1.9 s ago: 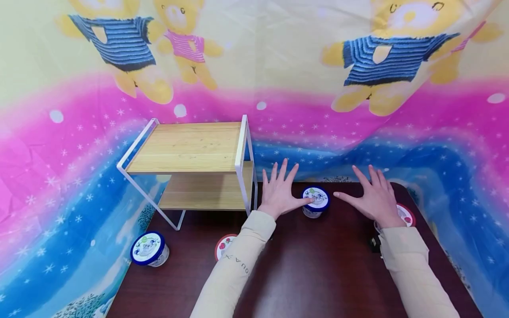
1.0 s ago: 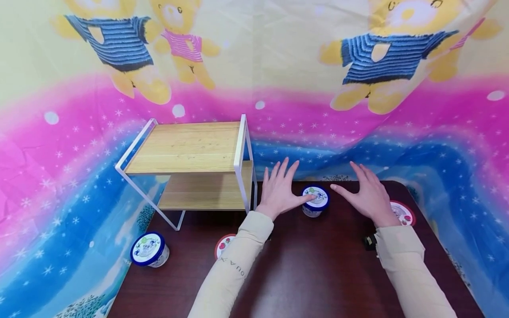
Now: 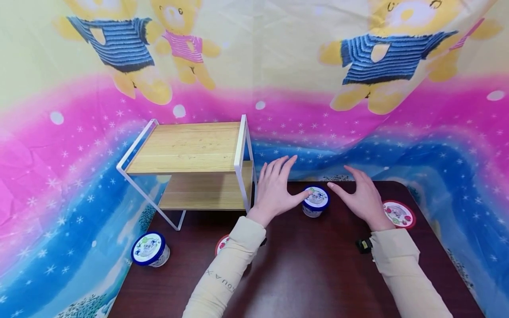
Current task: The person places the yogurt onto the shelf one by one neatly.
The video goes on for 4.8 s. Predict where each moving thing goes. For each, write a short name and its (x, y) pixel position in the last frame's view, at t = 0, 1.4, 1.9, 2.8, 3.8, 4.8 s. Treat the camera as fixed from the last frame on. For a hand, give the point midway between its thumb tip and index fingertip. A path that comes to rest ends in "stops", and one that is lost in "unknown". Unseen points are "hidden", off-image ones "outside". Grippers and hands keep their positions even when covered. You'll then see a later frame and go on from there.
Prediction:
left hand: (306, 174) (291, 157) (268, 155) (209, 164) (158, 203) (146, 235)
right hand: (342, 176) (318, 170) (307, 167) (283, 159) (258, 159) (239, 168)

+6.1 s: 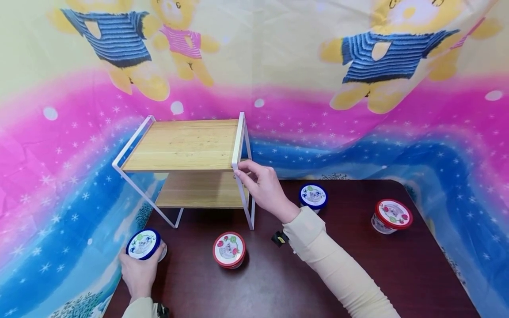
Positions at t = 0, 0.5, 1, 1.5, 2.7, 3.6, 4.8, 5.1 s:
yogurt cup with blue lid: (146, 247) (147, 243) (146, 237) (143, 230) (138, 219) (133, 207) (129, 186) (128, 179)
left hand: (143, 247) (142, 242) (140, 237) (139, 228) (133, 215) (128, 204) (123, 183) (123, 177)

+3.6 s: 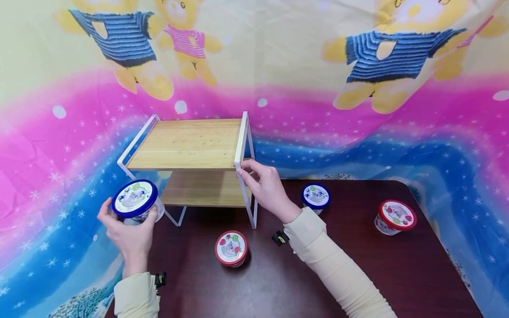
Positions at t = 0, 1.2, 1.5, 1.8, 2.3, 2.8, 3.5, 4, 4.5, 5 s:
yogurt cup with blue lid: (138, 204) (134, 184) (133, 177) (130, 172) (128, 165) (125, 155) (129, 146) (132, 143) (136, 140) (138, 140)
left hand: (132, 202) (128, 181) (128, 175) (124, 170) (121, 163) (119, 153) (125, 143) (128, 139) (132, 135) (135, 134)

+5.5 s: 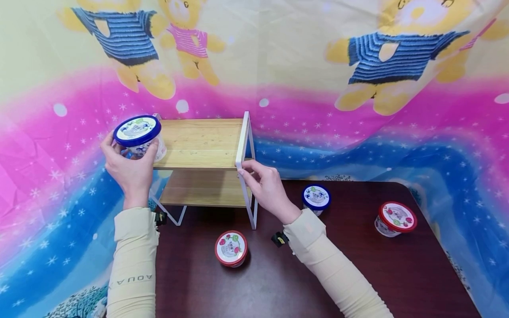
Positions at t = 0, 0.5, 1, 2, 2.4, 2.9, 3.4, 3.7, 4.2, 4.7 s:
left hand: (136, 135) (131, 135) (128, 138) (131, 151) (137, 159) (144, 166) (149, 173) (155, 180) (169, 190) (178, 200)

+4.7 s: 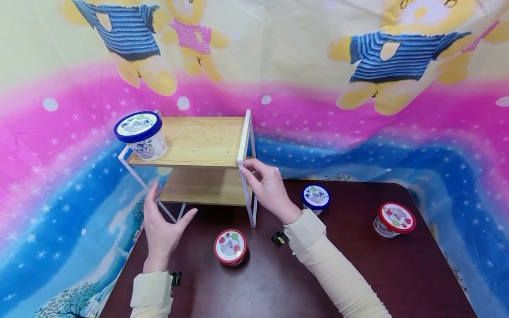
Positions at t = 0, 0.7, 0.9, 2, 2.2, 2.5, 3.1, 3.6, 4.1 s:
left hand: (178, 197) (197, 210) (204, 216) (230, 233) (234, 237) (235, 238) (237, 244) stops

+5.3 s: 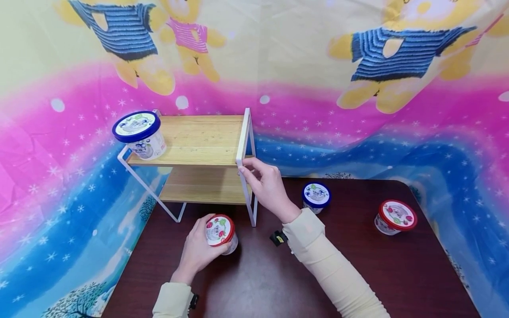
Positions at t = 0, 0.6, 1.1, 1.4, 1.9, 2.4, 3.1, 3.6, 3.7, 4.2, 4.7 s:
yogurt cup with red lid: (221, 233) (205, 222) (196, 216) (192, 214) (188, 208) (179, 200) (174, 189) (171, 184) stops
left hand: (224, 229) (207, 218) (197, 212) (193, 210) (189, 204) (181, 195) (175, 183) (172, 178) (171, 178) (172, 175) (174, 175)

